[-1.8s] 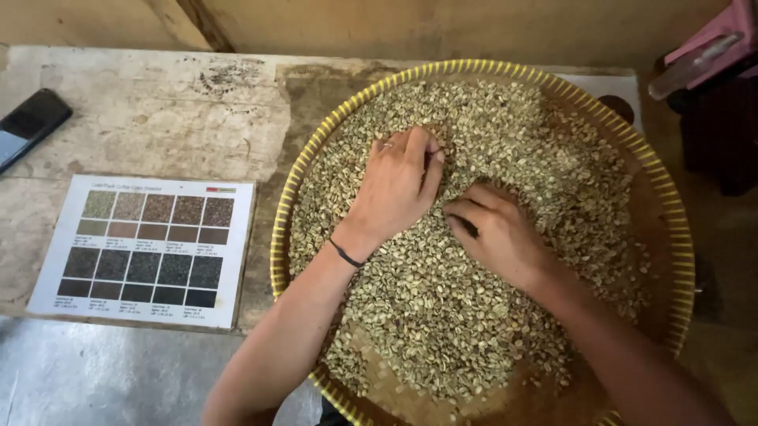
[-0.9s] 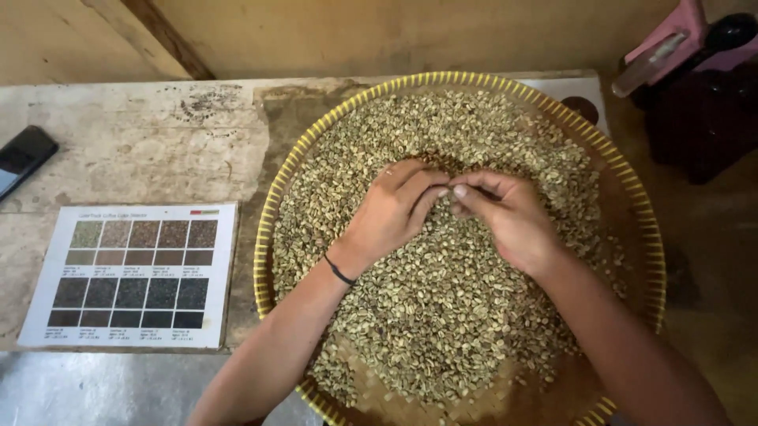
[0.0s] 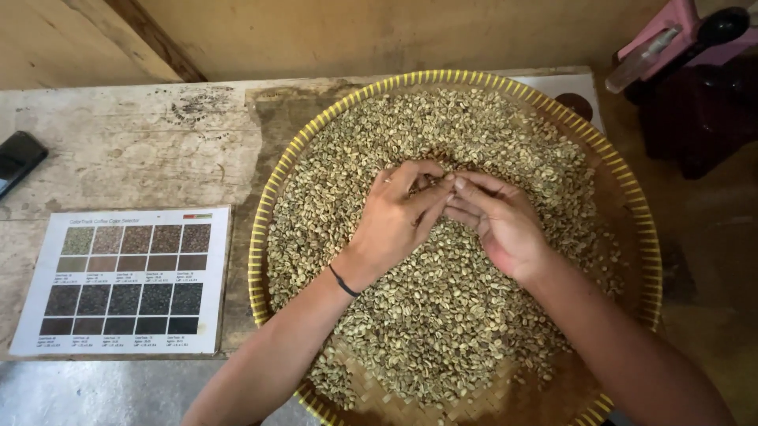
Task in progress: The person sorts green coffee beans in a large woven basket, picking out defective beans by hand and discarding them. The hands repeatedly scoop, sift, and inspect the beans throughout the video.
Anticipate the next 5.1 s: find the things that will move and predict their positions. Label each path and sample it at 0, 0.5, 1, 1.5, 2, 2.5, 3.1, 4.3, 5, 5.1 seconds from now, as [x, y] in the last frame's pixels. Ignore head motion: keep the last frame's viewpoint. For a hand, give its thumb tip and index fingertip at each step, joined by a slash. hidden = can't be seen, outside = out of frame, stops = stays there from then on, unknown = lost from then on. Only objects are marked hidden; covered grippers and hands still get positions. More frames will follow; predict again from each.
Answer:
dark defective coffee beans: [454, 178] [463, 173] [406, 220] [359, 195] [365, 198] [393, 210] [408, 221] [364, 203] [385, 212] [393, 218]
left hand: [450, 198]/[456, 186] [466, 224]/[473, 174] [394, 168]/[466, 172] [336, 151]/[380, 132] [340, 154]/[389, 135] [359, 156]/[433, 151] [382, 167]/[449, 171] [333, 158]/[353, 173] [354, 154]/[424, 156] [366, 156]/[440, 166]
right hand: [458, 186]/[451, 175] [470, 176]/[463, 170] [425, 225]/[410, 220] [465, 186]/[447, 178] [437, 228]/[431, 219] [457, 192]/[452, 185] [466, 184]/[455, 173] [447, 205]/[447, 205] [464, 183]/[462, 178] [454, 195]/[448, 192]

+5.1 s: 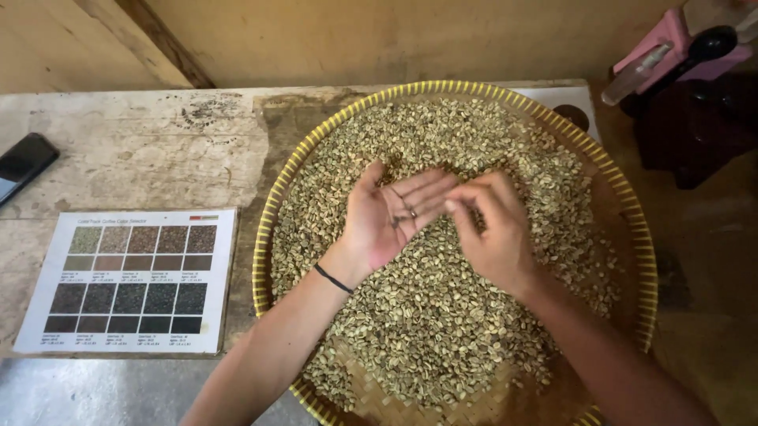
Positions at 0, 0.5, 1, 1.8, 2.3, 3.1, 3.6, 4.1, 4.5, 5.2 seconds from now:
dark defective coffee beans: [396, 221] [359, 207] hidden hidden hidden hidden hidden hidden hidden hidden
left hand: [371, 161]/[442, 172] [341, 148]/[349, 179] [268, 140]/[291, 171] [299, 147]/[314, 177] [323, 146]/[332, 180] [337, 149]/[349, 180] [340, 152]/[351, 181] [353, 152]/[363, 185] [356, 156]/[366, 188] [363, 160]/[373, 191]
right hand: [455, 201]/[449, 197] [501, 170]/[491, 152] [424, 208]/[441, 155] [373, 316]/[356, 281] [413, 319]/[403, 313] [402, 194]/[397, 186] [442, 190]/[440, 187] [434, 203]/[427, 195] [439, 200]/[435, 194] [436, 199]/[433, 198]

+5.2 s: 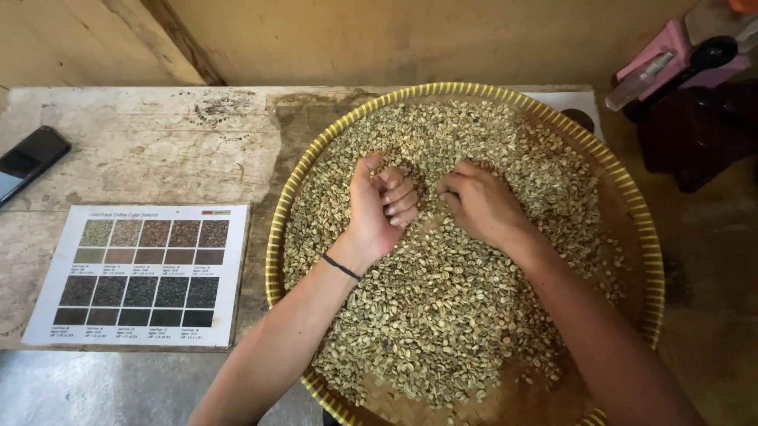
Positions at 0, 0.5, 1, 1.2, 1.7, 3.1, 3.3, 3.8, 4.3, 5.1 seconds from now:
dark defective coffee beans: hidden [399, 211] [412, 216] [412, 215] [412, 213] [440, 258] [440, 254] hidden hidden hidden
left hand: [378, 155]/[387, 186] [373, 158]/[427, 163] [382, 163]/[448, 173] [383, 163]/[448, 171] [381, 163]/[446, 171] [423, 224]/[478, 215] [435, 223]/[488, 196] [448, 216]/[478, 187] [446, 197]/[452, 168] [486, 242]/[470, 192]
right hand: [446, 197]/[444, 195] [468, 166]/[466, 162] [430, 199]/[424, 196] [430, 197]/[426, 195] [431, 198]/[430, 195] [450, 191]/[402, 197] [443, 195]/[398, 199] [454, 181]/[417, 190] [441, 213]/[467, 242] [590, 259]/[574, 266]

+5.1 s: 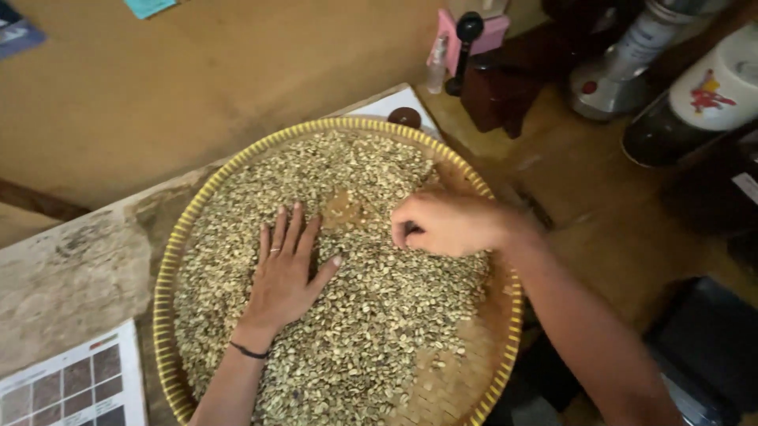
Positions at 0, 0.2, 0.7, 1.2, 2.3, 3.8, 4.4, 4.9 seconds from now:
left hand: [346, 259]/[321, 220] [346, 259]/[323, 216] [347, 258]/[328, 213] [338, 262]/[333, 233] [268, 275]/[240, 247] [289, 249]/[265, 209] [348, 279]/[319, 229] [374, 259]/[331, 215]
right hand: [412, 241]/[407, 252] [475, 201]/[468, 205] [546, 190]/[526, 188] [466, 202]/[448, 195] [308, 276]/[300, 276] [361, 194]/[339, 178] [352, 192]/[339, 176] [350, 190]/[333, 176]

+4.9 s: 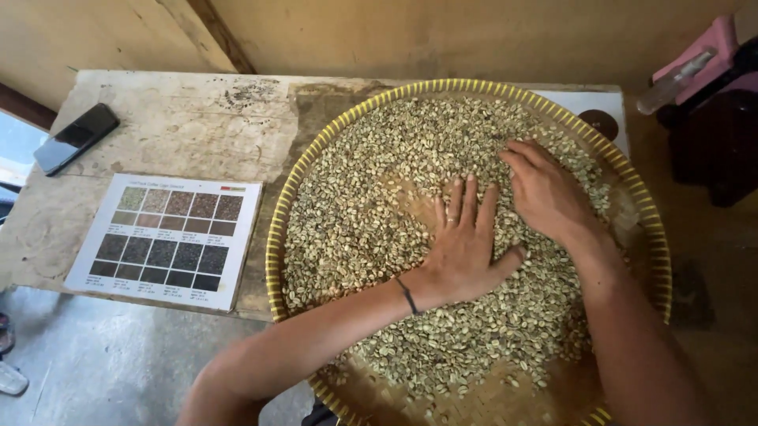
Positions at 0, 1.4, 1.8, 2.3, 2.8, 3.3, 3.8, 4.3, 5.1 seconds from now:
left hand: [526, 254]/[495, 188] [536, 274]/[534, 209] [501, 271]/[519, 222] [428, 202]/[437, 183] [434, 186]/[442, 158] [417, 194]/[455, 151] [411, 192]/[445, 150] [428, 202]/[426, 197] [393, 172]/[397, 168]
right hand: [516, 172]/[503, 149] [505, 167]/[502, 155] [488, 174]/[483, 149] [462, 200]/[462, 164] [464, 191]/[474, 182] [469, 201]/[465, 182] [450, 217]/[453, 198] [409, 266]/[414, 266] [381, 276]/[360, 240]

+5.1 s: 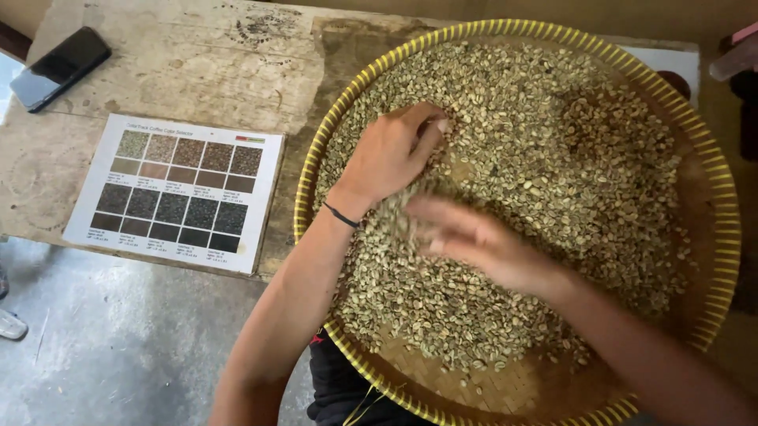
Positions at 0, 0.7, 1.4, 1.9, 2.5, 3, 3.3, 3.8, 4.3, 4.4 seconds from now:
left hand: [444, 128]/[445, 124] [440, 146]/[446, 146] [435, 175]/[440, 168] [438, 177]/[439, 170] [441, 167]/[440, 163] [439, 167]/[436, 163] [431, 165]/[432, 162] [437, 177]/[438, 174] [446, 152]/[446, 152] [447, 142]/[450, 149]
right hand: [431, 246]/[404, 204] [547, 126]/[521, 128] [465, 186]/[453, 182] [471, 176]/[470, 172] [477, 174]/[472, 171] [479, 203]/[476, 202] [477, 209]/[476, 207] [482, 197]/[478, 195] [503, 170]/[503, 164] [508, 165]/[508, 157]

